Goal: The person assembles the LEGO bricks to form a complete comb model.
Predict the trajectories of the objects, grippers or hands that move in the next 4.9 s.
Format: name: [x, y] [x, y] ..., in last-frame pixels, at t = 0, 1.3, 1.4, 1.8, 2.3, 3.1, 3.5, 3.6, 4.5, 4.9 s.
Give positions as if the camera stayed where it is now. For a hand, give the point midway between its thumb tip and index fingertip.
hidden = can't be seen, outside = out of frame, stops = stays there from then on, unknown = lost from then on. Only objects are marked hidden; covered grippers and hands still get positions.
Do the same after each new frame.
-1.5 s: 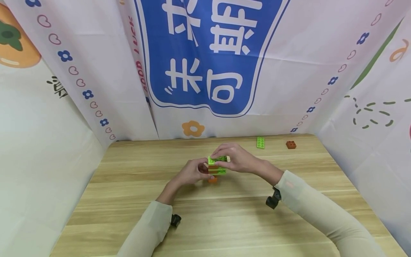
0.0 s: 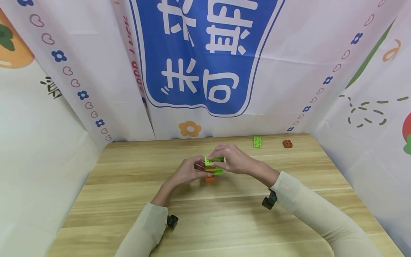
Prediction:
right hand: [203, 163] [215, 158] [218, 157] [230, 154] [245, 152] [266, 149] [274, 147] [275, 146] stops

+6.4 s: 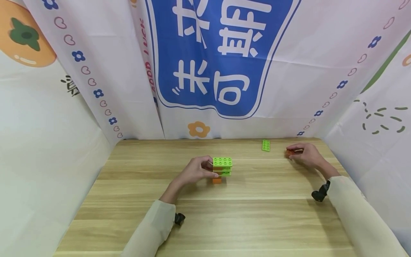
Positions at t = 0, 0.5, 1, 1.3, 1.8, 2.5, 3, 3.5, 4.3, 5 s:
orange square LEGO brick: [290, 153] [286, 152] [279, 150] [275, 150] [267, 149] [257, 149] [253, 150] [246, 151] [232, 155] [223, 158]
right hand: [283, 153] [278, 151] [272, 151] [268, 150] [260, 150] [250, 151] [246, 152] [238, 153] [225, 157] [216, 160]

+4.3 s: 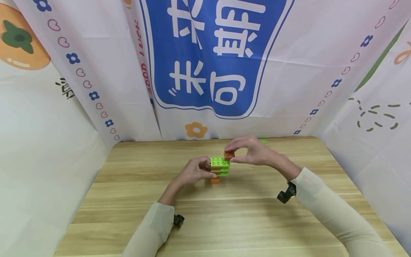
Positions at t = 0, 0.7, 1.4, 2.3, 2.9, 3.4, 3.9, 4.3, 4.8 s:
orange square LEGO brick: [229, 155] [220, 158] [216, 158] stops
right hand: [222, 157] [213, 160] [209, 161] [210, 159] [209, 159] [209, 159] [213, 158] [225, 155] [237, 153]

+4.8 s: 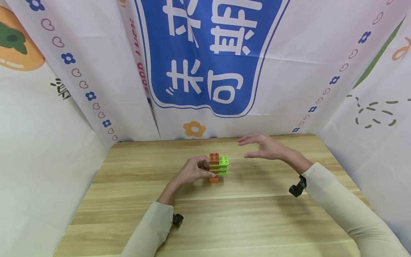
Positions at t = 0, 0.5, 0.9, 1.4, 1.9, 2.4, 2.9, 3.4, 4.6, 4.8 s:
lime green LEGO plate: [262, 143] [262, 143] [262, 143] [262, 143] [262, 144] [262, 144] [261, 146] [260, 149] [255, 152] [255, 150]
right hand: [236, 152] [244, 151] [249, 149] [252, 146] [253, 146] [254, 146] [254, 148] [254, 150] [249, 152] [248, 151]

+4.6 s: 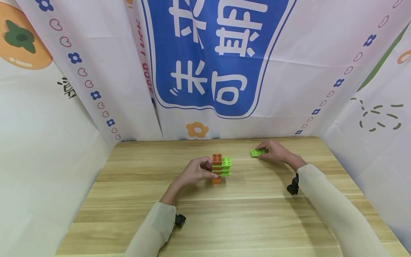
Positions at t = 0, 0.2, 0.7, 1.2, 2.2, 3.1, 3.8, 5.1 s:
lime green LEGO plate: [259, 153] [258, 152] [255, 149] [253, 147] [246, 147] [236, 150] [229, 153] [223, 156]
right hand: [251, 153] [250, 152] [247, 151] [245, 149] [237, 149] [228, 153] [220, 155] [213, 158]

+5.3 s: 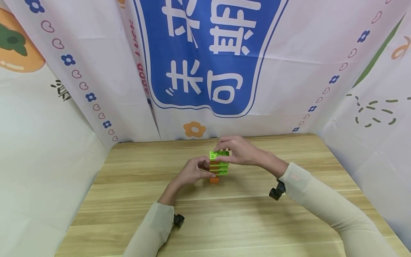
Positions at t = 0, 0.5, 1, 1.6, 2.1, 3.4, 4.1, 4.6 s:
orange and green LEGO comb assembly: [217, 172] [217, 172] [217, 172] [217, 172] [217, 172] [216, 166] [214, 163] [213, 160]
lime green LEGO plate: [220, 165] [220, 165] [219, 165] [219, 165] [219, 165] [218, 155] [217, 148] [216, 145]
orange square LEGO brick: [215, 162] [215, 162] [214, 162] [214, 162] [214, 162] [214, 151] [212, 145] [212, 141]
lime green LEGO plate: [220, 155] [219, 155] [219, 155] [219, 155] [219, 155] [218, 145] [217, 140] [216, 138]
left hand: [208, 172] [208, 172] [208, 172] [208, 172] [208, 172] [208, 165] [207, 156] [205, 153]
right hand: [208, 157] [208, 157] [208, 156] [208, 157] [209, 155] [216, 151] [214, 146] [213, 143]

